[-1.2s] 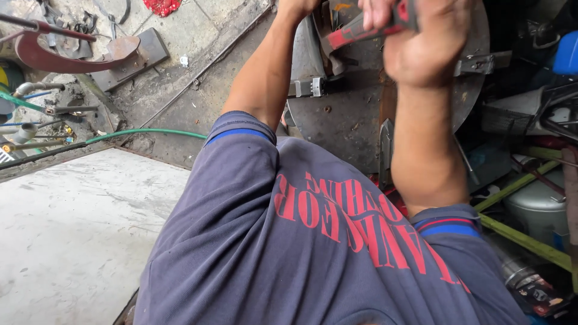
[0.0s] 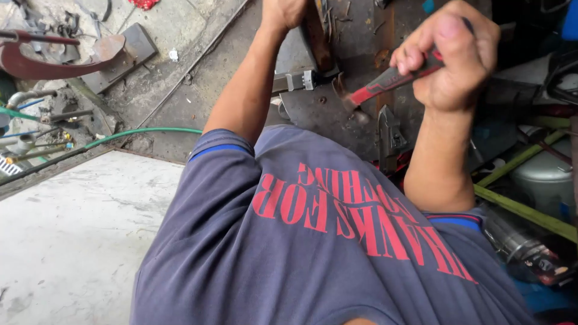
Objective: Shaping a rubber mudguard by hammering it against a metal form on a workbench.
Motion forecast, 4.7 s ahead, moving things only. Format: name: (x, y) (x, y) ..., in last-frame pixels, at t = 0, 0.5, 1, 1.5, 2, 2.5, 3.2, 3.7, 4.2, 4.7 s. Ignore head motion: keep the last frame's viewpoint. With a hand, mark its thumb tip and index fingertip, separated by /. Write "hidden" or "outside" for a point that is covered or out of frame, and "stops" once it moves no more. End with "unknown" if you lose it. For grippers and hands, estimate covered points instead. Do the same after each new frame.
claw hammer with red and black handle: (390, 79) (427, 86) (409, 110) (413, 126) stops
rusty brown rectangular form with rubber edging: hidden hidden (277, 89) (334, 156) (384, 125) (356, 139) (348, 140) (320, 145) (314, 126) (310, 125)
right hand: (444, 23)/(425, 48) (545, 58)/(506, 67) (479, 131)/(460, 131) (366, 154)/(373, 95) (378, 136)/(381, 119) (358, 139)/(352, 133) (361, 136)/(359, 123) (329, 149)/(326, 120) (395, 159)/(394, 155) (394, 162)/(392, 159)

